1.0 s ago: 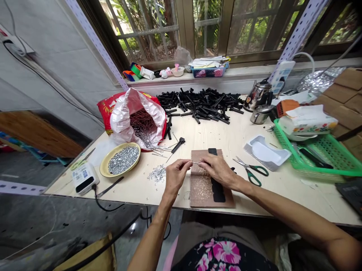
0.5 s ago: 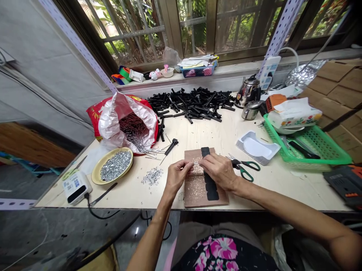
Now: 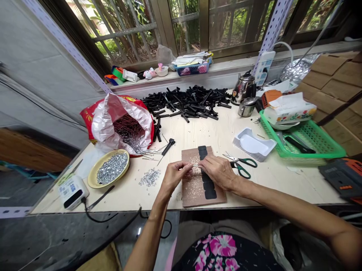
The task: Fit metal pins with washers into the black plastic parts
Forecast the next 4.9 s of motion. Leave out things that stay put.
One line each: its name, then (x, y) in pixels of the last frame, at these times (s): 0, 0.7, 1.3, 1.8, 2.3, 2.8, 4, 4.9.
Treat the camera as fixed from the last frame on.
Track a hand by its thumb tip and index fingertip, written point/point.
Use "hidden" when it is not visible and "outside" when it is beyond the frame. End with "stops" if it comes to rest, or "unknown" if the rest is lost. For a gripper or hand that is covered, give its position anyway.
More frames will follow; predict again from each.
black plastic part with metal pin: (196, 165) (207, 153) (208, 175) (210, 172) hidden hidden hidden hidden
black plastic part with metal pin: (167, 148) (167, 148) (167, 148) (167, 148) (167, 148) (167, 148) (169, 166) (179, 164)
left hand: (193, 165)/(193, 169) (189, 163)/(188, 158) (188, 165)/(187, 158) (188, 165)/(187, 157) (188, 168)/(189, 161) (143, 182)/(145, 178) (159, 170)/(160, 167) (172, 167)/(172, 164)
right hand: (201, 166)/(202, 167) (207, 151)/(207, 152) (209, 165)/(210, 168) (211, 171)/(212, 173) (305, 217)/(290, 203) (161, 163)/(161, 164) (169, 170)/(164, 169) (179, 168)/(178, 168)

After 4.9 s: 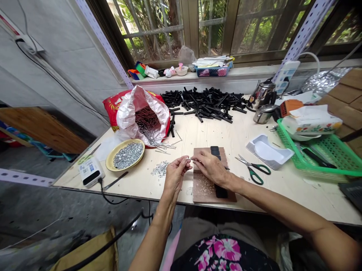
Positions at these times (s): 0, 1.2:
black plastic part with metal pin: (193, 159) (221, 175)
left hand: (189, 159)/(188, 157) (202, 163)/(196, 155)
right hand: (195, 161)/(193, 161) (223, 164)/(222, 167)

